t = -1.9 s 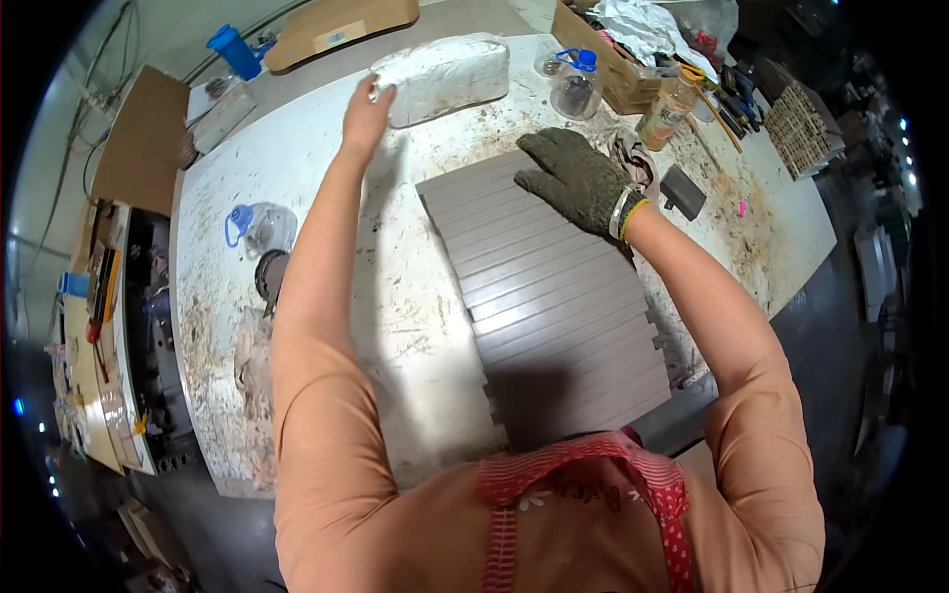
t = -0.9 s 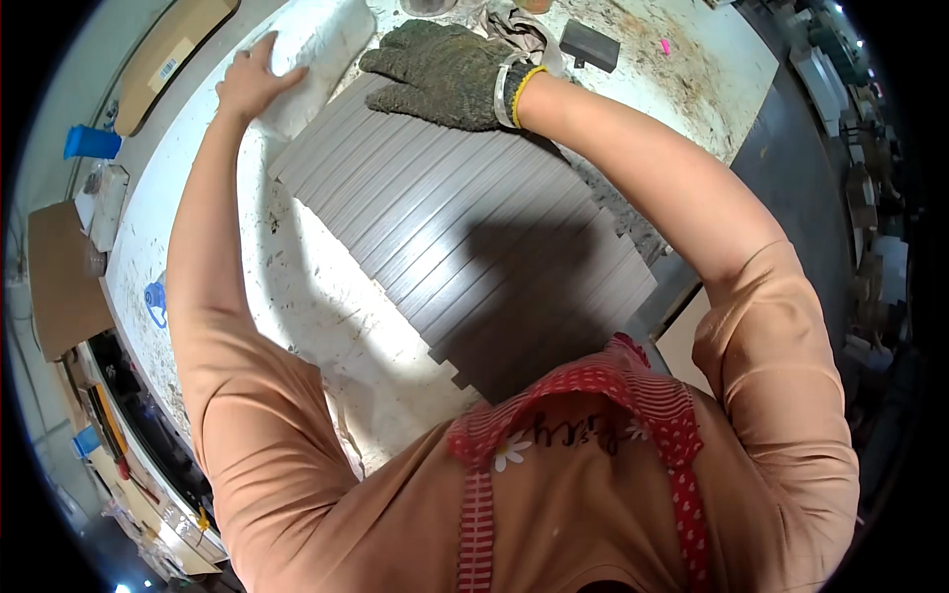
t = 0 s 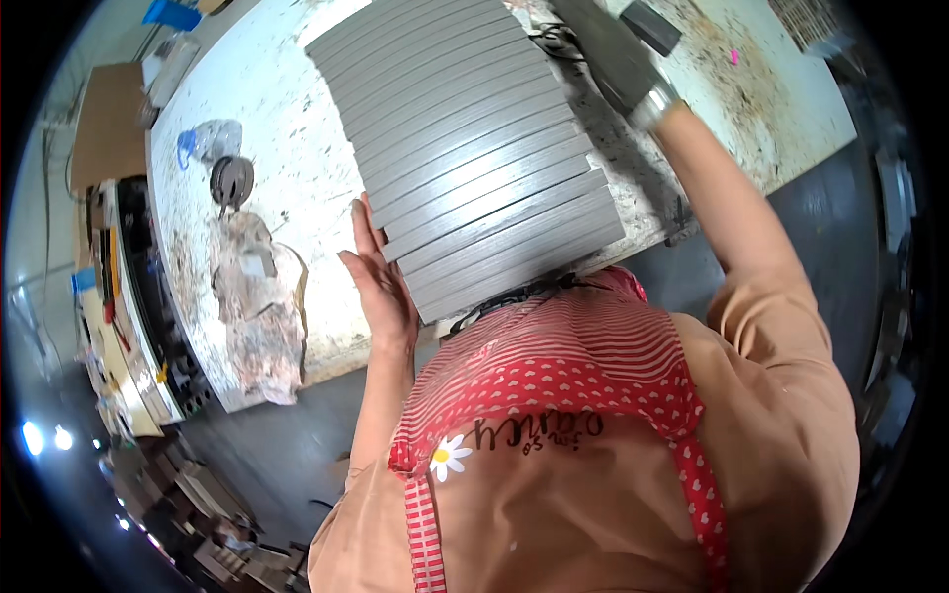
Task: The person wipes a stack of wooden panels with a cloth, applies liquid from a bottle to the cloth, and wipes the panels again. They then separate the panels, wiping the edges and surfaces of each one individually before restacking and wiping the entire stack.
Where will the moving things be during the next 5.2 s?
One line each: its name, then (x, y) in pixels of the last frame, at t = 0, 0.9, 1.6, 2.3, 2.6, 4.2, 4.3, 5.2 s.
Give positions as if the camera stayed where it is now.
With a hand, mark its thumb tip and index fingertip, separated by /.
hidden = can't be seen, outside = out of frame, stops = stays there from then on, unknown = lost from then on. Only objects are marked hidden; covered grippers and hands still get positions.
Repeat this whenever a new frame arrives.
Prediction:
stained white wiping cloth: (546, 33) (546, 33) (590, 63) outside (540, 6) (649, 120) (635, 115) (651, 111)
large stack of gray wooden panels: (452, 126) (453, 86) stops
left hand: (334, 246)/(359, 199) (298, 286)/(292, 263) (657, 24)/(630, 4) unknown
right hand: (555, 17)/(537, 2) outside (716, 22)/outside (744, 56)/(738, 19) (754, 70)/(730, 54) (732, 105)/(715, 91) (730, 103)/(700, 85) (710, 107)/(679, 86)

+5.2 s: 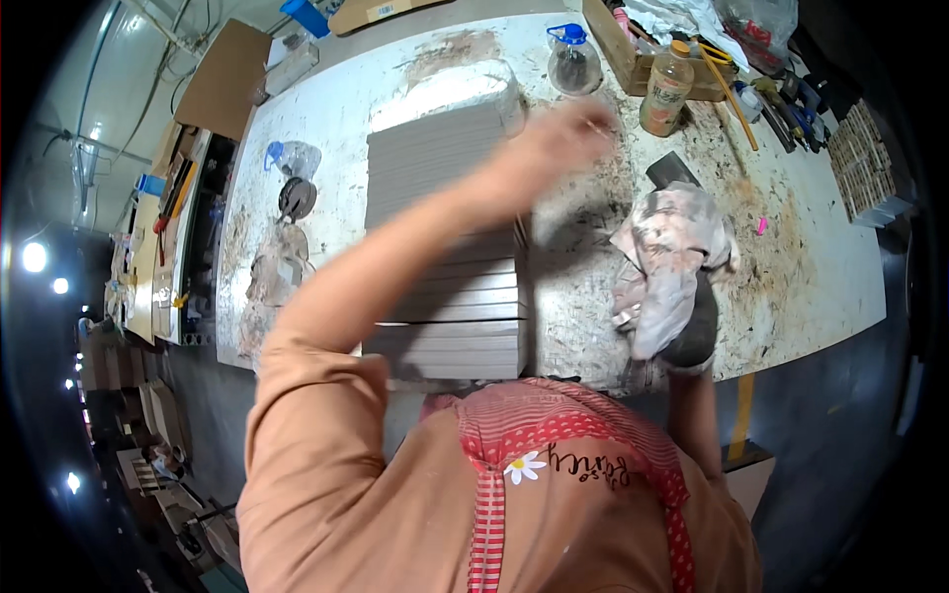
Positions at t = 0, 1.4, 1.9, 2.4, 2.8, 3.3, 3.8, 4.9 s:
stained white wiping cloth: (670, 259) (475, 188) (511, 151) (636, 165) (537, 166) (412, 256) (494, 206) (359, 222)
large stack of gray wooden panels: (442, 222) (466, 223) (467, 213) (472, 224) (445, 227) (432, 213) (410, 210) (399, 202)
small bunch of gray wooden panels: (442, 348) (442, 348) (442, 348) (442, 348) (442, 348) (439, 339) (408, 331) (413, 327)
left hand: (596, 139)/(596, 127) (378, 135)/(406, 139) (379, 134)/(404, 138) (371, 137)/(385, 126) (378, 362)/(353, 289) (440, 357)/(399, 295) (402, 322)/(384, 248) (402, 309)/(397, 253)
right hand: (696, 274)/(671, 248) (512, 201)/(494, 167) (535, 194)/(532, 166) (642, 155)/(639, 133) (557, 184)/(544, 129) (456, 295)/(424, 259) (514, 241)/(506, 194) (381, 254)/(371, 228)

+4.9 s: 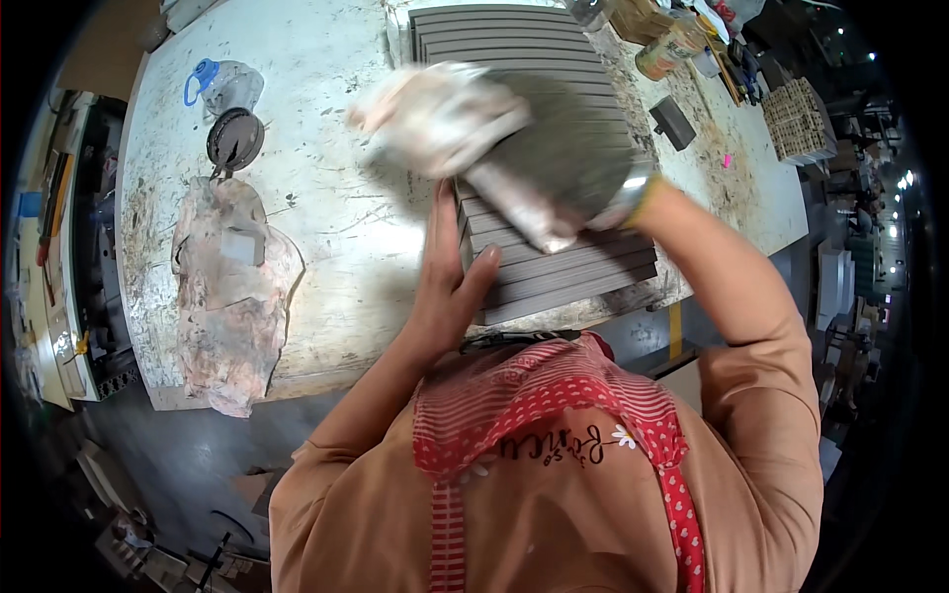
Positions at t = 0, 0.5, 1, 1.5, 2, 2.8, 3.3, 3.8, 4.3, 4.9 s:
stained white wiping cloth: (460, 133) (605, 128) (506, 210) (617, 185) (651, 228) (530, 239) (539, 239) (508, 238) (527, 232) (618, 203)
large stack of gray wooden panels: (526, 111) (521, 129) (507, 113) stops
small bunch of gray wooden panels: (564, 274) (566, 280) (571, 284) (561, 281) (568, 303) (585, 285) (576, 282) (583, 272) (577, 268) (557, 285)
left hand: (492, 256)/(453, 184) (532, 330)/(473, 217) (511, 313)/(478, 217) (502, 295)/(486, 221) (522, 335)/(509, 274) (534, 335)/(481, 242) (525, 328)/(502, 250) (524, 326)/(509, 253) (518, 325)/(496, 253) (522, 322)/(494, 237)
right hand: (510, 180)/(482, 143) (602, 163)/(597, 115) (563, 262)/(529, 213) (631, 225)/(630, 203) (658, 262)/(665, 223) (566, 292)/(558, 250) (556, 301)/(548, 272) (539, 301)/(522, 258) (555, 289)/(544, 250) (659, 247)/(642, 192)

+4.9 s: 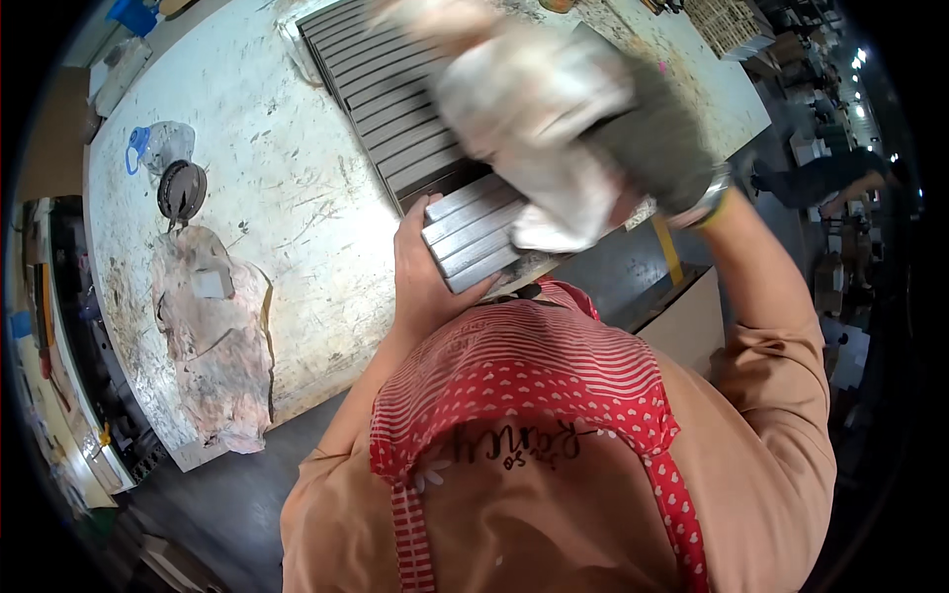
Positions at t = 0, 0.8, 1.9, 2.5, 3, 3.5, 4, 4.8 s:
stained white wiping cloth: (531, 119) (650, 124) (544, 139) (587, 120) (531, 133) (579, 102) (546, 154) (565, 130)
small bunch of gray wooden panels: (504, 222) (516, 215) (502, 225) (508, 208) (500, 209) (501, 203) (492, 215) (497, 213)
left hand: (489, 274)/(430, 197) (481, 278)/(421, 208) (482, 274)/(422, 204) (485, 270)/(430, 201) (485, 259)/(414, 193) (484, 260)/(413, 194) (490, 260)/(423, 203) (481, 255)/(425, 201)
right hand: (591, 149)/(549, 99) (664, 141)/(656, 100) (580, 183)/(560, 149) (613, 149)/(612, 121) (545, 199)/(531, 154) (619, 105)/(603, 64) (550, 224)/(540, 181) (589, 138)/(565, 102)

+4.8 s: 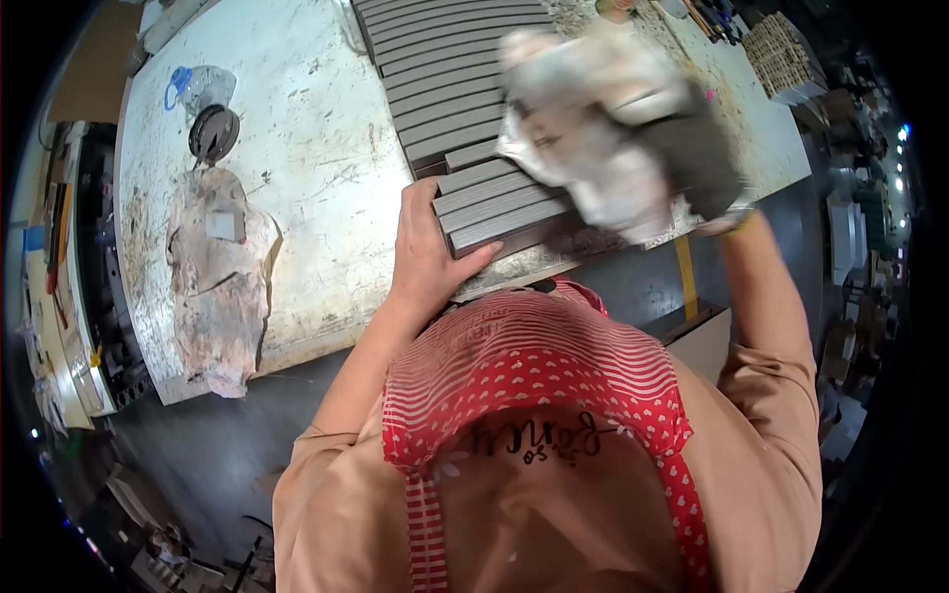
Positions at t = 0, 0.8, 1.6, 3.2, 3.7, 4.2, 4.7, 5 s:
stained white wiping cloth: (593, 125) (517, 191) (672, 157) (585, 171) (570, 183) (632, 168) (626, 167) (613, 163)
small bunch of gray wooden panels: (516, 202) (606, 210) (552, 228) (522, 254) (525, 246) (543, 237) (526, 249) (529, 244)
left hand: (493, 242)/(446, 176) (502, 276)/(501, 215) (513, 270)/(485, 195) stops
right hand: (617, 137)/(597, 96) (541, 238)/(530, 190) (661, 205)/(666, 165) (589, 212)/(587, 176) (593, 200)/(601, 178) (642, 211)/(650, 174) (614, 235)/(610, 193) (589, 227)/(602, 180)

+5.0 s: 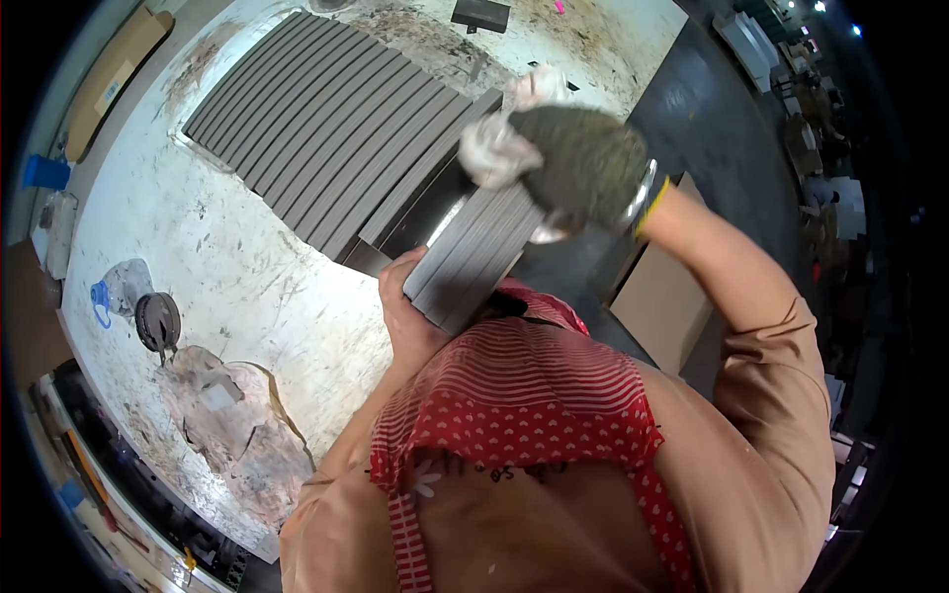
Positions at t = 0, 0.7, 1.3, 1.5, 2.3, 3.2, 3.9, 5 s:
stained white wiping cloth: (507, 139) (574, 201) (573, 193) (582, 142) (594, 81) (605, 84) (598, 84) (595, 85)
small bunch of gray wooden panels: (477, 249) (480, 230) (472, 234) (466, 233) (425, 269) stops
plastic bottle with orange cap: outside outside outside outside outside outside (483, 13) (464, 32)
left hand: (483, 289)/(417, 251) (458, 311)/(421, 253) (465, 320)/(430, 257) (456, 325)/(417, 267) outside outside (546, 36)/(555, 34) (516, 50)/(537, 43)
right hand: (520, 210)/(506, 161) (562, 159)/(553, 148) (578, 141)/(555, 134) (617, 107)/(597, 97) (637, 67)/(600, 56) (640, 75)/(602, 64) (624, 76)/(592, 61) (626, 65)/(590, 52)

